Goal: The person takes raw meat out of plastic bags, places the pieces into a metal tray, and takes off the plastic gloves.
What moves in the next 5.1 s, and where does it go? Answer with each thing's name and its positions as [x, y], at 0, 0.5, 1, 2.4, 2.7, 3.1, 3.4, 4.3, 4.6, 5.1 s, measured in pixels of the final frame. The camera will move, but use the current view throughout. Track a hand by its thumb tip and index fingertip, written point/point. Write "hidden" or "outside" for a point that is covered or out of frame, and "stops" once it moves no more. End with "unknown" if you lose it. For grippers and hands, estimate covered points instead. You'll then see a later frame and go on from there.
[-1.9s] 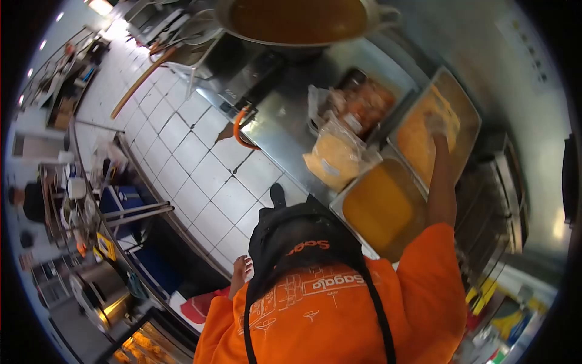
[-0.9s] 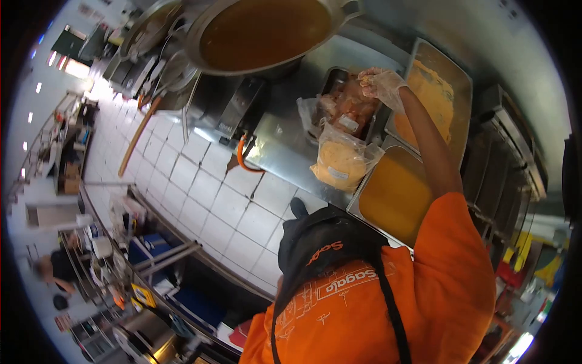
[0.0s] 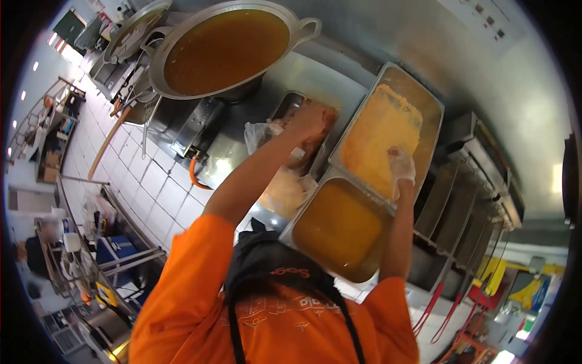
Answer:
clear plastic meat bag: [311, 138] [306, 140] [308, 138] [293, 133] [293, 137] [294, 139] [294, 136] [288, 138] [287, 132] [284, 132]
left hand: [324, 118]/[324, 115] [331, 104]/[331, 96] [327, 114]/[325, 108] [316, 118]/[309, 108] [316, 129]/[312, 123] [314, 130]/[312, 126] [314, 128]/[308, 129] [298, 127]/[293, 128] [296, 114]/[293, 119] [291, 101]/[286, 105]
right hand: [393, 155]/[390, 151] [402, 179]/[402, 173] [396, 186]/[397, 180] [322, 128]/[321, 129] [329, 125]/[325, 128] [326, 125]/[326, 130] [326, 120]/[322, 129] [311, 123]/[308, 125] [300, 120]/[302, 126] [290, 127]/[301, 113]

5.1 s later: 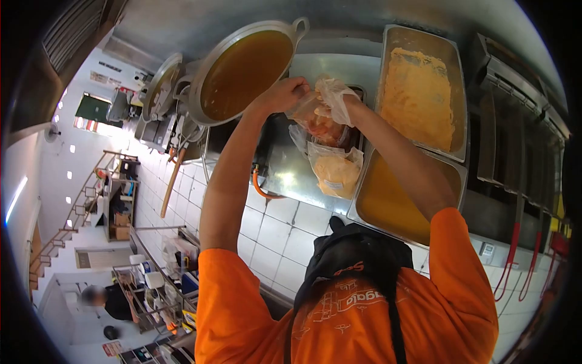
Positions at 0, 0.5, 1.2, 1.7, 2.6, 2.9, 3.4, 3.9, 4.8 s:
clear plastic meat bag: [317, 118] [320, 121] [327, 124] [320, 118] [340, 121] [334, 126] [336, 127] [335, 130] hidden
left hand: [306, 87]/[305, 93] [312, 98]/[310, 105] [321, 98]/[320, 99] [305, 94]/[312, 100] [330, 115]/[332, 110] [325, 109]/[328, 106] [336, 100]/[345, 101] [326, 96]/[330, 102] [335, 96]/[343, 95]
right hand: [318, 110]/[321, 95] [322, 94]/[322, 99] [326, 114]/[328, 107] [330, 112]/[334, 96] [343, 105]/[343, 101] [343, 111]/[345, 108] [337, 107]/[342, 103] [333, 107]/[338, 105] [326, 107]/[329, 108]

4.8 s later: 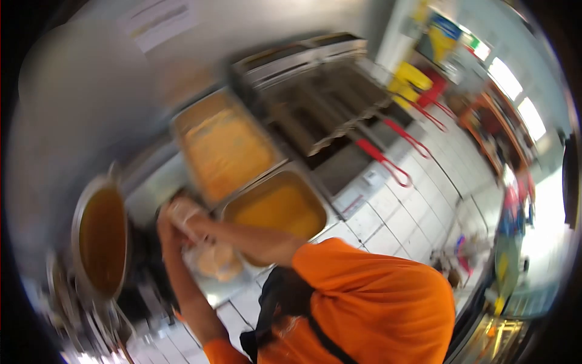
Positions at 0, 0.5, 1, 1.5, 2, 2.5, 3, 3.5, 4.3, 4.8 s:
clear plastic meat bag: hidden hidden hidden [181, 232] [176, 234] [176, 234] [176, 231] [173, 234] [168, 235] [162, 231]
handful of raw meat: hidden hidden hidden hidden hidden hidden hidden hidden [152, 206] [180, 167]
left hand: [169, 206]/[174, 201] [161, 210]/[165, 213] [169, 219]/[169, 222] [153, 205]/[165, 211] [162, 222]/[161, 224] [142, 225]/[149, 229] [151, 225]/[159, 226] [150, 223]/[155, 226] [138, 224]/[142, 232] [137, 226]/[142, 234]
right hand: [168, 219]/[171, 218] [165, 225]/[168, 224] [169, 242]/[173, 238] [184, 227]/[185, 224] [173, 214]/[171, 215] [168, 216]/[170, 212] [171, 224]/[170, 224] [174, 220]/[171, 215] [152, 212]/[142, 210] [171, 179]/[165, 166]

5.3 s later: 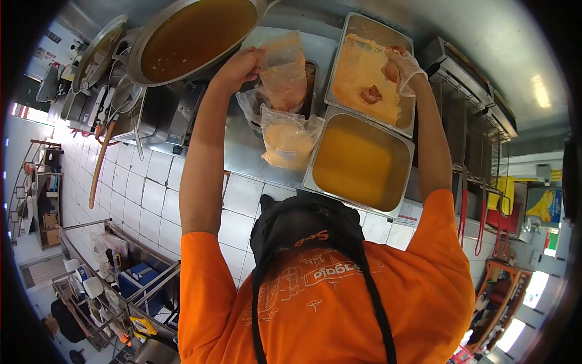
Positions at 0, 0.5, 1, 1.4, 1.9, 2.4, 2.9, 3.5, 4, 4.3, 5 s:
clear plastic meat bag: [285, 75] [285, 76] [289, 83] [281, 88] [283, 84] [280, 76] [282, 78] [277, 86] [276, 89] [273, 91] [276, 78]
handful of raw meat: [390, 70] [365, 96] stops
handful of raw meat: hidden hidden hidden hidden hidden [337, 41] [340, 91] stops
left hand: [267, 48]/[259, 58] [269, 49]/[260, 60] [280, 49]/[276, 58] [281, 56]/[278, 66] [272, 51]/[271, 63] [265, 51]/[265, 62] [270, 52]/[266, 63] [272, 56]/[271, 64] [276, 63]/[273, 67] [267, 63]/[264, 68] [256, 58]/[254, 64]
right hand: [390, 59]/[388, 59] [384, 56]/[391, 52] [277, 66]/[277, 66] [280, 66]/[281, 63] [278, 63]/[279, 61] [350, 40]/[334, 33] [373, 51]/[372, 48] [273, 66]/[278, 63] [277, 74]/[280, 70] [278, 70]/[279, 67] [342, 47]/[331, 42]

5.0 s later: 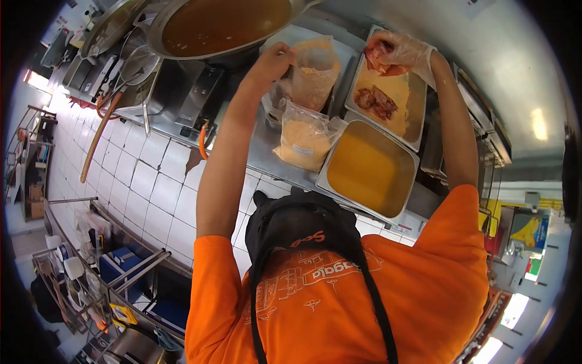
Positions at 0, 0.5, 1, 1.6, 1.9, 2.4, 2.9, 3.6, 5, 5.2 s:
clear plastic meat bag: [314, 76] [321, 76] [317, 82] [304, 88] [309, 83] [305, 67] [312, 74] [324, 71] [315, 66] [314, 68]
handful of raw meat: [384, 59] [381, 100] hidden hidden hidden hidden hidden hidden hidden hidden
large clump of raw meat: hidden hidden hidden hidden hidden [290, 77] [298, 80] [327, 70] [339, 46] [346, 53]
left hand: [299, 51]/[294, 57] [305, 53]/[301, 58] [313, 56]/[310, 57] [304, 67]/[300, 73] [257, 84]/[260, 87] [281, 82]/[280, 77] [278, 71]/[280, 74] [280, 77]/[283, 78] [308, 76]/[310, 75] [304, 76]/[306, 74]
right hand: [381, 60]/[370, 53] [403, 76]/[396, 70] [306, 81]/[301, 79] [295, 98]/[289, 96] [295, 101]/[288, 99] [296, 79]/[282, 76] [315, 80]/[302, 70] [324, 71]/[313, 59] [342, 32]/[331, 34] [353, 42]/[341, 39]

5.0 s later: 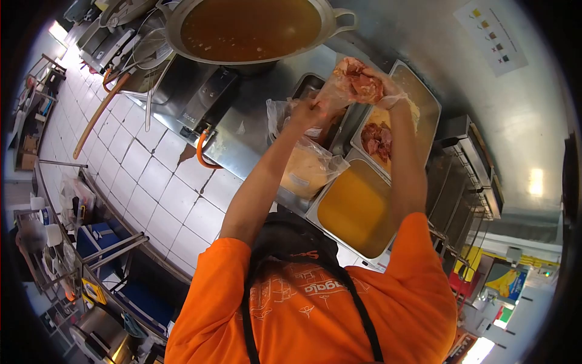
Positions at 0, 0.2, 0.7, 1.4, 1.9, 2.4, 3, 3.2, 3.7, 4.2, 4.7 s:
clear plastic meat bag: [331, 96] [330, 97] [331, 92] [332, 99] [334, 97] [336, 95] [340, 97] [342, 92] [356, 82] [359, 88] [329, 112]
large clump of raw meat: [361, 83] [366, 90] [411, 130] [410, 146] [414, 131] [393, 145] hidden hidden hidden hidden hidden
left hand: [321, 105]/[323, 103] [317, 104]/[320, 102] [313, 106]/[317, 106] [314, 111]/[318, 111] [311, 112]/[315, 110] [316, 112]/[319, 110] [327, 112]/[328, 110] [331, 103]/[332, 100] [317, 112]/[309, 86] [315, 114]/[310, 107] [317, 119]/[316, 116]
right hand: [368, 69]/[356, 68] [375, 81]/[364, 74] [421, 122]/[413, 112] [425, 137]/[421, 136] [425, 120]/[420, 121] [413, 135]/[413, 131] [353, 97]/[353, 80] [360, 79]/[356, 72] [388, 65]/[385, 64] [382, 73]/[380, 69] [331, 113]/[327, 90]

